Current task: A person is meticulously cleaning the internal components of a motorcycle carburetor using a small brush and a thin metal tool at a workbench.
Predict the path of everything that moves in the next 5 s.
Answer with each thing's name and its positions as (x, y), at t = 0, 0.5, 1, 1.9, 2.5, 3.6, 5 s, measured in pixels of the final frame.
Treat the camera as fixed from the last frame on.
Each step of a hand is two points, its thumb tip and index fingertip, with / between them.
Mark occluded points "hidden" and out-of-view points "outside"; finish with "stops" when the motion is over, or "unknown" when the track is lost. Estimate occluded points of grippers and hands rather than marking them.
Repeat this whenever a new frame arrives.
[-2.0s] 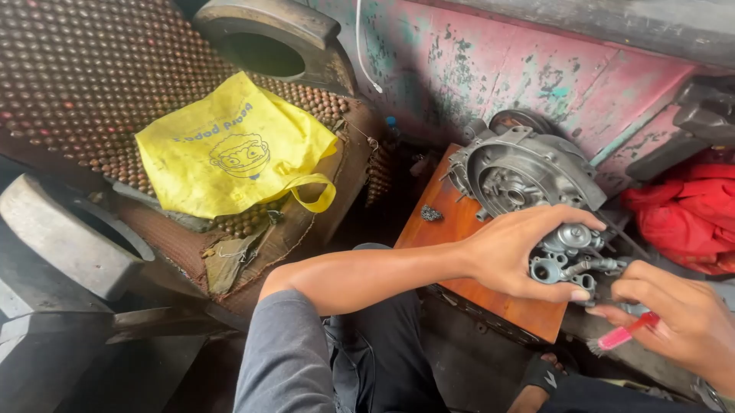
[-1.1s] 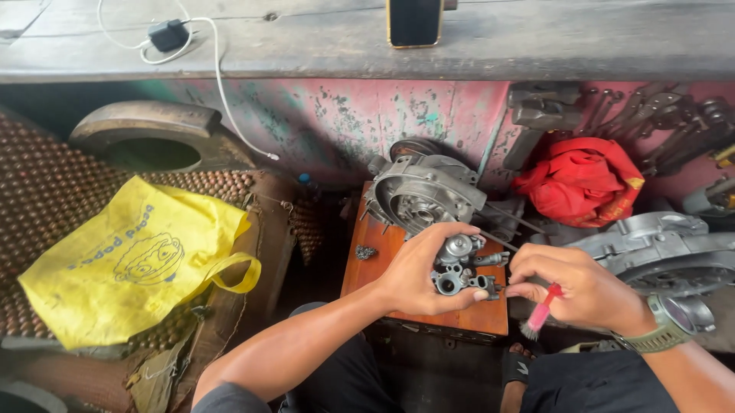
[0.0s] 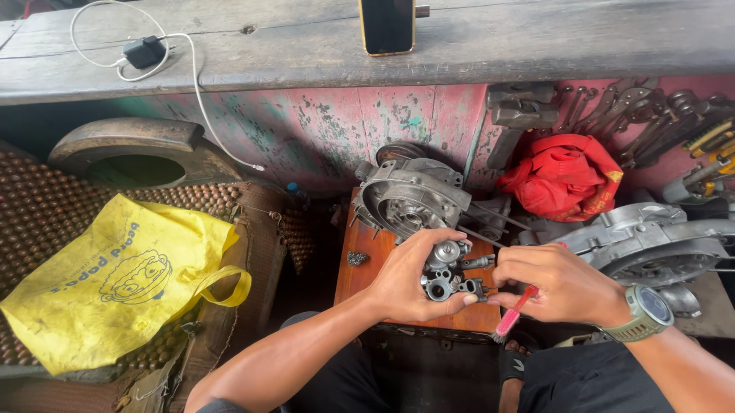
red and pink toothbrush: (526, 296) (527, 295) (530, 291) (539, 249) (511, 243) (498, 251) (511, 238)
left hand: (471, 298)/(464, 240) (470, 298)/(463, 238) (469, 294)/(461, 234) (466, 289)/(456, 229) (467, 289)/(455, 229) (466, 288)/(452, 227) (472, 294)/(459, 233)
right hand: (489, 298)/(503, 285) (491, 299)/(500, 283) (492, 295)/(498, 279) (533, 254)/(535, 247) (518, 250)/(492, 230) (505, 251)/(499, 245) (520, 236)/(513, 231)

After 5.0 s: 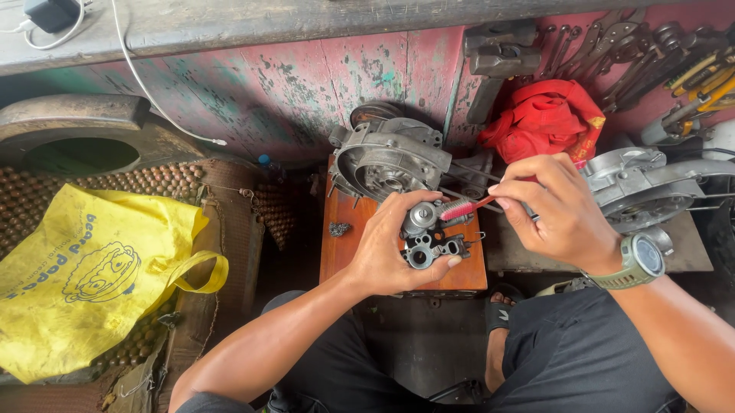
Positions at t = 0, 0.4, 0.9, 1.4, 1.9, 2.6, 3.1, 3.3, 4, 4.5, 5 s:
red and pink toothbrush: (494, 197) (488, 202) (483, 207) (486, 204) (484, 206) (482, 203) (475, 210) (477, 207) (473, 211) (475, 206) (472, 213)
right hand: (503, 194)/(496, 190) (495, 203)/(489, 195) (493, 209)/(477, 201) (493, 208)/(480, 195) (498, 207)/(475, 197) (501, 206)/(477, 195) (495, 210)/(468, 201) (499, 209)/(471, 198) (495, 210)/(468, 202) (498, 205)/(470, 197) (496, 212)/(468, 204)

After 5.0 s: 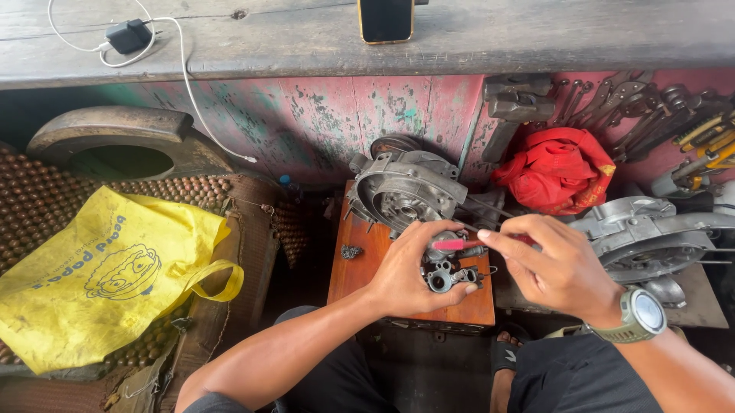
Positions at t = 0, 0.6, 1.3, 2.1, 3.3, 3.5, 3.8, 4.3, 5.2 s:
grey metal carburetor: (447, 263) (446, 262) (447, 267) (431, 254) (425, 251) (425, 253) (431, 258) (437, 265) (416, 248)
red and pink toothbrush: (489, 242) (496, 234) (490, 235) (459, 232) (454, 225) (460, 226) (473, 230) (478, 243) (535, 200)
left hand: (471, 287)/(462, 227) (470, 287)/(462, 230) (473, 291)/(458, 224) (458, 271)/(435, 213) (451, 267)/(428, 208) (451, 268)/(430, 209) (458, 276)/(439, 214) (464, 281)/(446, 221) (444, 266)/(419, 211)
right hand: (511, 243)/(486, 232) (518, 234)/(492, 225) (507, 237)/(486, 229) (475, 238)/(455, 226) (472, 230)/(448, 220) (477, 230)/(454, 221) (495, 235)/(468, 226) (497, 247)/(474, 239) (550, 212)/(539, 195)

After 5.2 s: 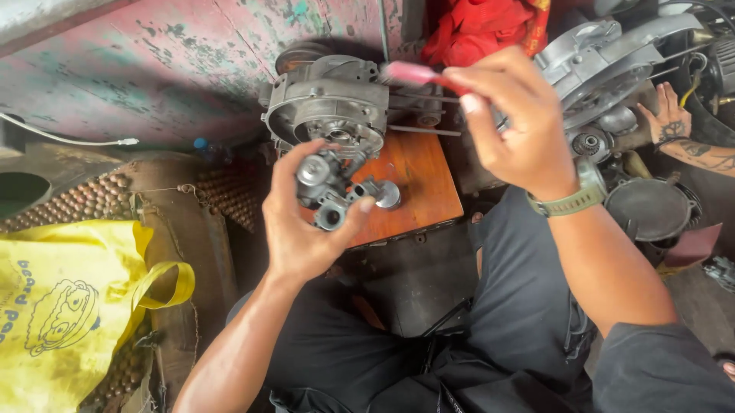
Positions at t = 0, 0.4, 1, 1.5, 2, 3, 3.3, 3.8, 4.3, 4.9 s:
grey metal carburetor: (331, 193) (326, 188) (360, 195) (381, 205) (383, 208) (377, 199) (383, 202) stops
red and pink toothbrush: (448, 83) (424, 129) (409, 149) (424, 165) (435, 162) (411, 152) (432, 158) (433, 155) (433, 158) (440, 154)
left hand: (369, 201)/(320, 146) (363, 197)/(319, 145) (393, 205)/(354, 151) (414, 218)/(375, 156) (417, 223)/(379, 164) (415, 212)/(374, 150) (417, 216)/(373, 146) (420, 217)/(381, 148) stops
right hand: (468, 92)/(451, 74) (442, 134)/(421, 116) (432, 149)/(408, 141) (440, 164)/(427, 159) (452, 160)/(437, 153) (433, 146)/(409, 145) (449, 150)/(423, 155) (452, 151)/(429, 155) (451, 153)/(430, 158) (457, 148)/(436, 150)

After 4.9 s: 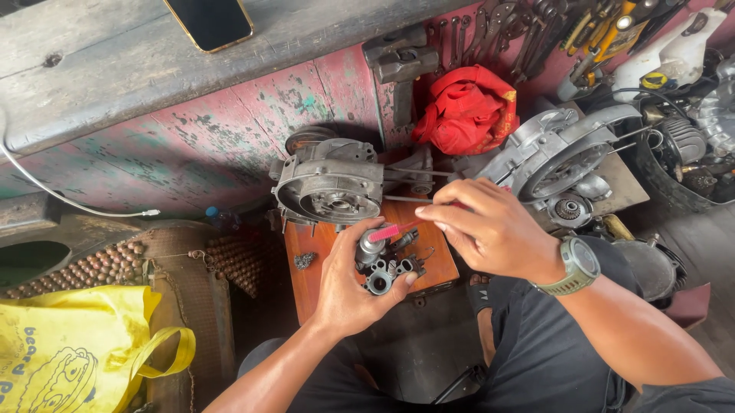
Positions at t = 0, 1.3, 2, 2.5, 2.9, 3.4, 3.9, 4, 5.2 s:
red and pink toothbrush: (425, 220) (423, 232) (418, 236) (425, 223) (423, 228) (422, 229) (424, 228) (422, 231) (426, 225)
right hand: (439, 215)/(421, 217) (438, 226)/(416, 224) (436, 230)/(414, 227) (442, 219)/(419, 218) (440, 224)/(416, 223) stops

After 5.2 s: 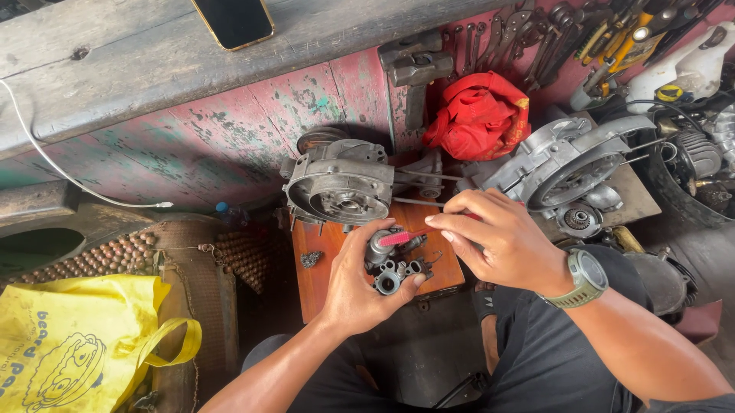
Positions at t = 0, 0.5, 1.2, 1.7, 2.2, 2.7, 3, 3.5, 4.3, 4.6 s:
right hand: (447, 228)/(431, 227) (441, 236)/(425, 237) (441, 240)/(424, 233) (444, 220)/(431, 209) (433, 238)/(423, 235) (438, 228)/(431, 229) (435, 231)/(428, 232) (437, 233)/(427, 233) (443, 224)/(432, 225) (446, 222)/(434, 221)

